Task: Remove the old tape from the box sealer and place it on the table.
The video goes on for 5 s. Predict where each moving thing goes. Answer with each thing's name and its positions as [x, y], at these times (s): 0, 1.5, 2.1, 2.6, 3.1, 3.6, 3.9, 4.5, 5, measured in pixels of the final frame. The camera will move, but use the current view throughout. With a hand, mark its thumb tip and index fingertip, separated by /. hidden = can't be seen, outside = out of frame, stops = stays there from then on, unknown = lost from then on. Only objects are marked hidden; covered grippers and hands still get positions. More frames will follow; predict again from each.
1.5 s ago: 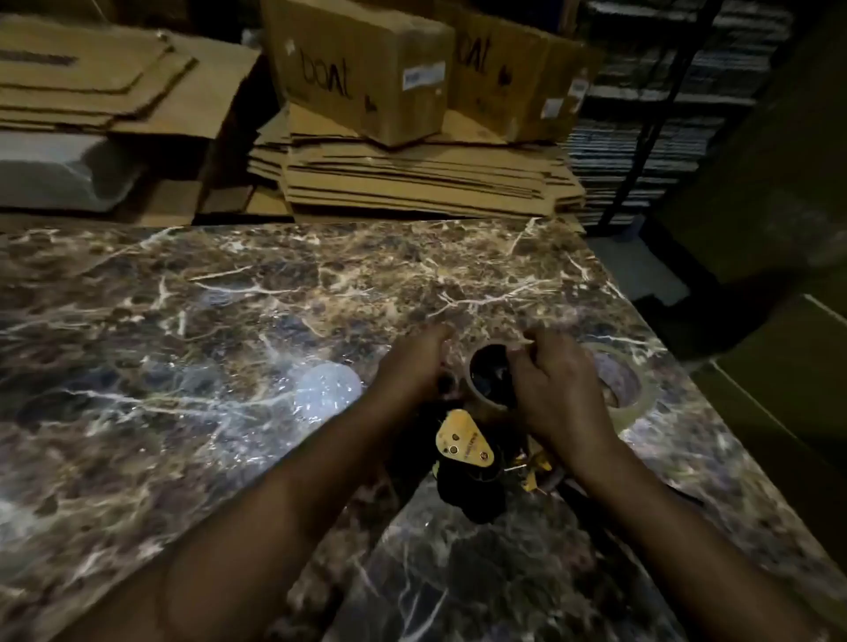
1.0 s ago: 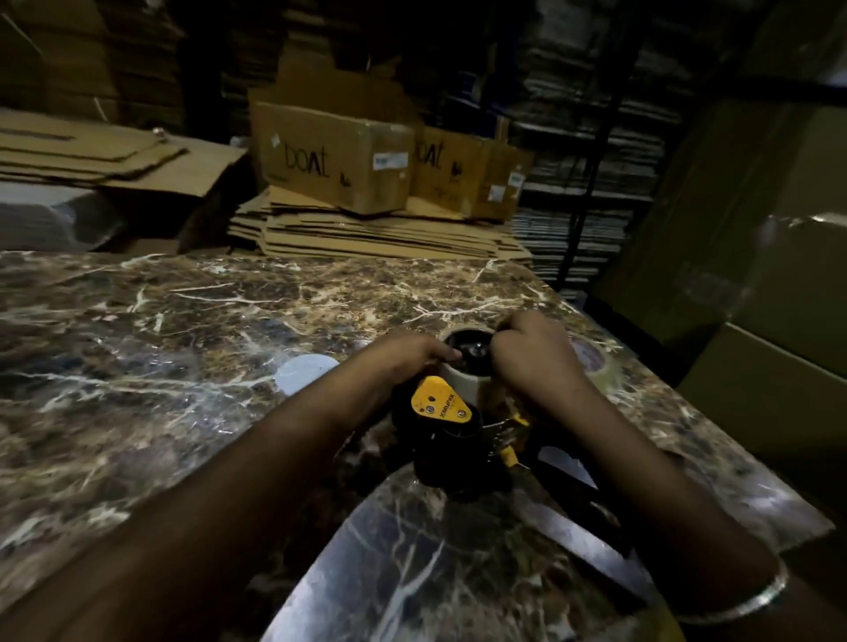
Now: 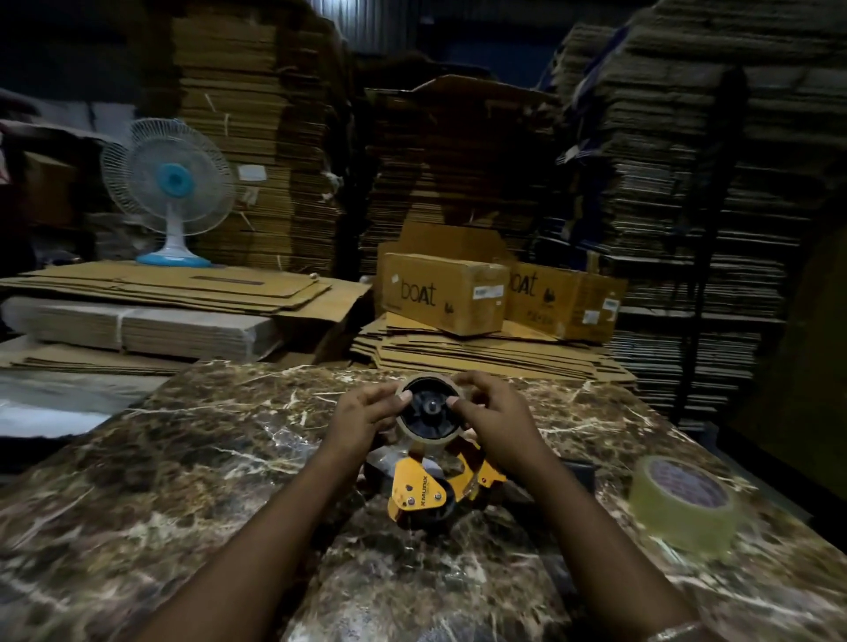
yellow and black tape dispenser: [463, 477] [464, 503] [465, 513] [463, 532] [462, 536] stops
nearly empty tape roll: [430, 410] [440, 421] [443, 441] [433, 471] [434, 469] [433, 463] [434, 462] [437, 456] [438, 452]
left hand: [407, 398]/[410, 391] [433, 415]/[408, 405] [430, 427]/[406, 434] [421, 462]/[415, 466] [418, 455]/[405, 475] [414, 507]/[375, 427] [408, 509]/[366, 419] [406, 497]/[371, 422] [405, 495]/[379, 436]
right hand: [451, 396]/[448, 384] [445, 413]/[462, 397] [451, 429]/[474, 443] [446, 457]/[465, 467] [449, 438]/[463, 459] [429, 478]/[435, 416] [429, 481]/[434, 404] [424, 466]/[442, 388] [425, 459]/[446, 393]

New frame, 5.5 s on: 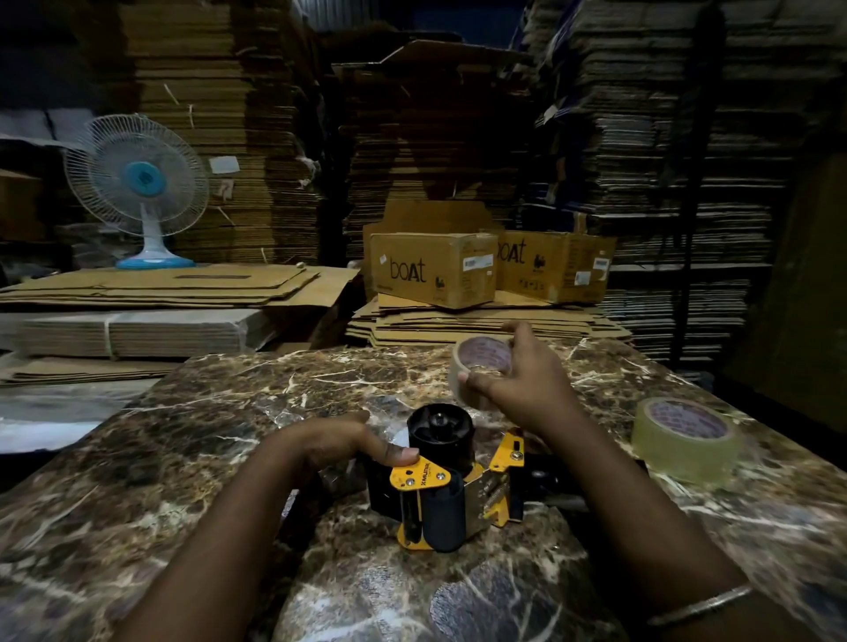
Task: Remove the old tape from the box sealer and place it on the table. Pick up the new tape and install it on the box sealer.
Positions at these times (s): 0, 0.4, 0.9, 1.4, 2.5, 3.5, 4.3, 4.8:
yellow and black tape dispenser: [472, 486] [479, 484] [477, 480] [476, 485] [437, 509] stops
nearly empty tape roll: [482, 369] [508, 402] [507, 398] [520, 400] stops
full clear yellowish tape roll: [686, 439] [686, 439] [686, 439] [686, 439] [686, 439] [563, 356] [525, 333] [513, 344]
left hand: [424, 460]/[400, 433] [434, 471]/[392, 426] [424, 455]/[386, 415] [408, 437]/[389, 427] [425, 402]/[413, 409] [418, 389]/[404, 376] [445, 365]/[422, 321] [456, 385]/[452, 372]
right hand: [459, 377]/[501, 331] [487, 406]/[522, 379] [512, 382]/[531, 383] [506, 452]/[515, 451] [626, 425]/[626, 439] [564, 377]/[579, 362] [557, 325]/[532, 343] [548, 335]/[519, 350]

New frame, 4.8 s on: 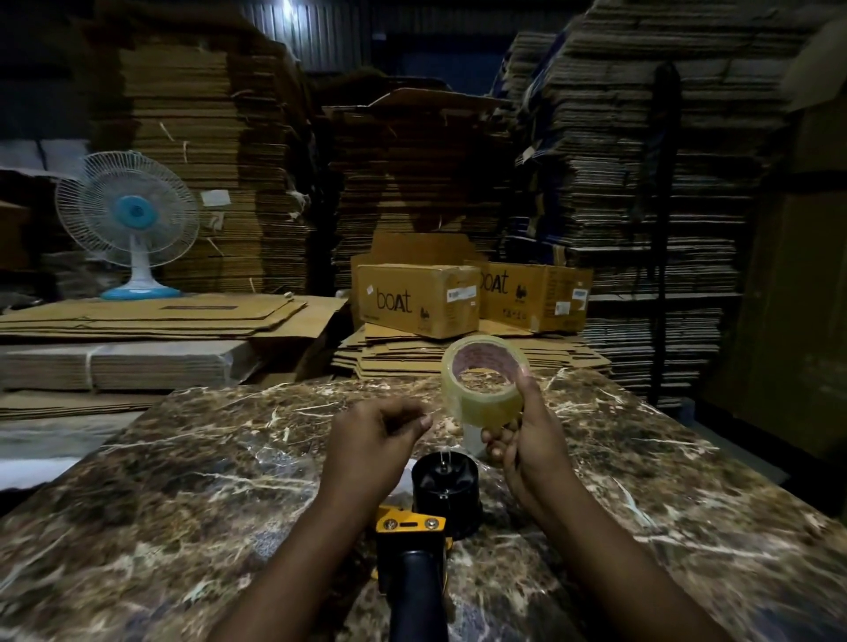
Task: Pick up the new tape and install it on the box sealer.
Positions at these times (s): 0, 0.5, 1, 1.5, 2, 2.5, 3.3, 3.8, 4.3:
full clear yellowish tape roll: [484, 380] [488, 388] [473, 391] [461, 393] [476, 422] [453, 444] [447, 461] [445, 462] [440, 465]
left hand: [430, 421]/[427, 407] [428, 416]/[432, 410] [407, 394]/[410, 392] [383, 387]/[388, 391] [384, 407]/[382, 414] [347, 435]/[354, 440] [331, 398]/[329, 415] [420, 430]/[405, 441] [405, 439]/[401, 446]
right hand: [517, 371]/[492, 385] [527, 374]/[511, 374] [486, 440]/[497, 356] [457, 431]/[490, 364] [484, 378]/[489, 398] [452, 390]/[461, 419] [459, 402]/[450, 419] [460, 429]/[443, 415] [467, 438]/[438, 420]

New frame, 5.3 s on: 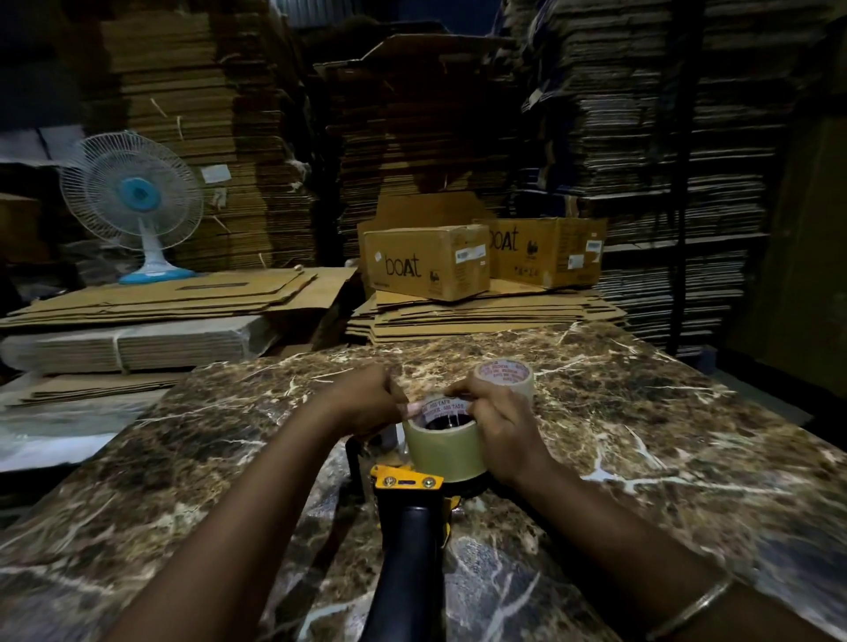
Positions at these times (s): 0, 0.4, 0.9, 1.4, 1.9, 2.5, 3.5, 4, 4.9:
yellow and black tape dispenser: [409, 500] [409, 500] [409, 500] [409, 500] [368, 514] [373, 516] [394, 511] [393, 515] [383, 518]
left hand: [420, 405]/[394, 428] [424, 424]/[414, 426] [386, 392]/[403, 402] [352, 472]/[367, 446] [348, 482]/[321, 469] [348, 446]/[360, 422] [389, 442]/[396, 434] [375, 449]/[392, 444] [341, 503]/[329, 503]
right hand: [472, 397]/[444, 395] [477, 418]/[453, 416] [478, 410]/[467, 421] [464, 418]/[464, 419] [434, 474]/[446, 412] [429, 481]/[448, 410] [428, 479]/[451, 415] [397, 505]/[417, 476] [403, 485]/[436, 488]

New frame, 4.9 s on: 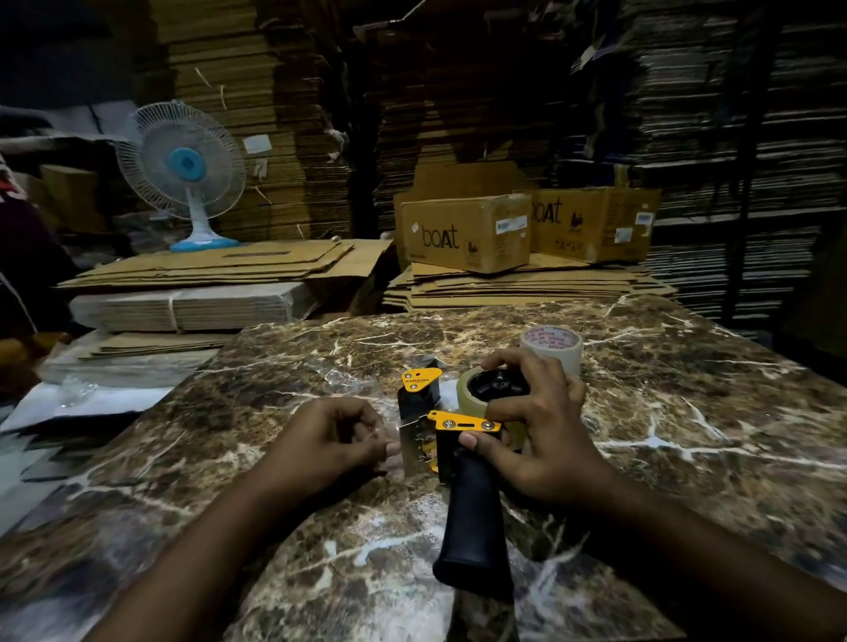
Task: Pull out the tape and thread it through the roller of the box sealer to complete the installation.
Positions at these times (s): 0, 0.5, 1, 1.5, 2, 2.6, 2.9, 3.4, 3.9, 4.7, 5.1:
yellow and black tape dispenser: [463, 445] [467, 446] [468, 447] [467, 446] [469, 453] [473, 447] [474, 444] [475, 449] [475, 447] [473, 450] [469, 423]
full clear yellowish tape roll: [492, 398] [490, 397] [488, 396] [484, 396] [512, 425] [513, 423] [514, 426] [512, 424] [512, 394] [511, 353] [498, 335]
left hand: [394, 450]/[382, 449] [374, 454]/[360, 448] [335, 457]/[330, 448] [326, 447]/[337, 431] [339, 443]/[339, 410] [331, 446]/[342, 438] [341, 443]/[342, 438] [337, 440]/[344, 429] [354, 411]/[362, 410] [390, 384]/[395, 392] [394, 370]/[381, 395]
right hand: [458, 435]/[488, 442] [461, 434]/[485, 435] [464, 434]/[483, 434] [463, 429]/[472, 397] [409, 464]/[386, 365] [404, 462]/[392, 373] [403, 462]/[390, 370] [398, 460]/[392, 379] [409, 424]/[397, 377] [405, 412]/[389, 374] [417, 367]/[416, 343]

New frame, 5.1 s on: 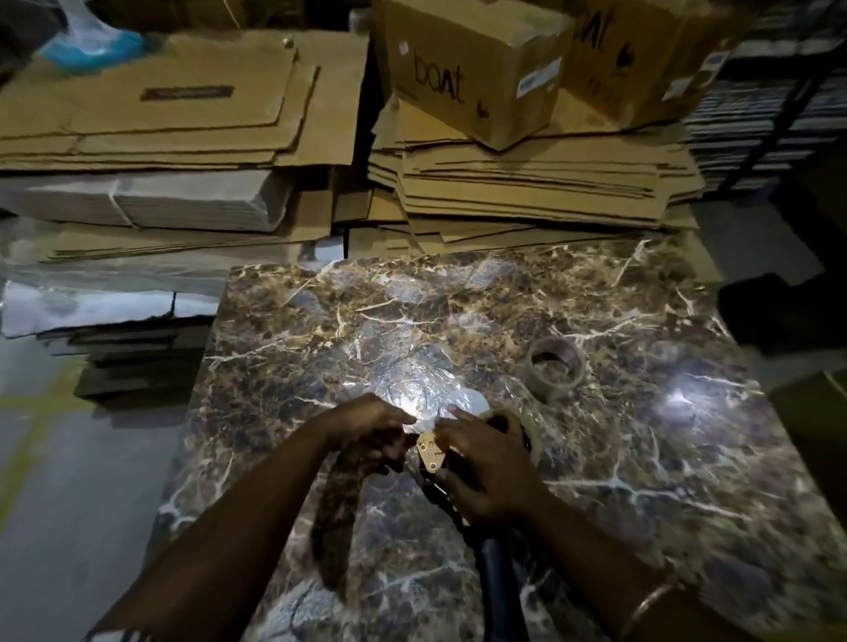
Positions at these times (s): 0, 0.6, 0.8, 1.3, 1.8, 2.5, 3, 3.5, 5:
yellow and black tape dispenser: [479, 500] [478, 507] [474, 504] [539, 517] [694, 501] [731, 508] [759, 549] [795, 567] [787, 556]
full clear yellowish tape roll: [512, 432] [502, 446] [501, 446] [573, 445] [721, 436] [731, 441] [744, 482] [781, 491] [757, 472]
left hand: [413, 424]/[403, 449] [414, 436]/[402, 431] [420, 435]/[402, 426] [473, 430]/[474, 429] [611, 415]/[622, 418] [648, 426]/[628, 437] [646, 450]/[638, 447] [655, 447]/[636, 432] [647, 458]/[631, 428]
right hand: [439, 467]/[436, 424] [512, 492]/[462, 542] [497, 488]/[451, 537] [582, 496]/[528, 544] [737, 493]/[702, 523] [772, 488]/[732, 538] [790, 555]/[759, 563] [835, 537]/[801, 578] [814, 499]/[817, 579]

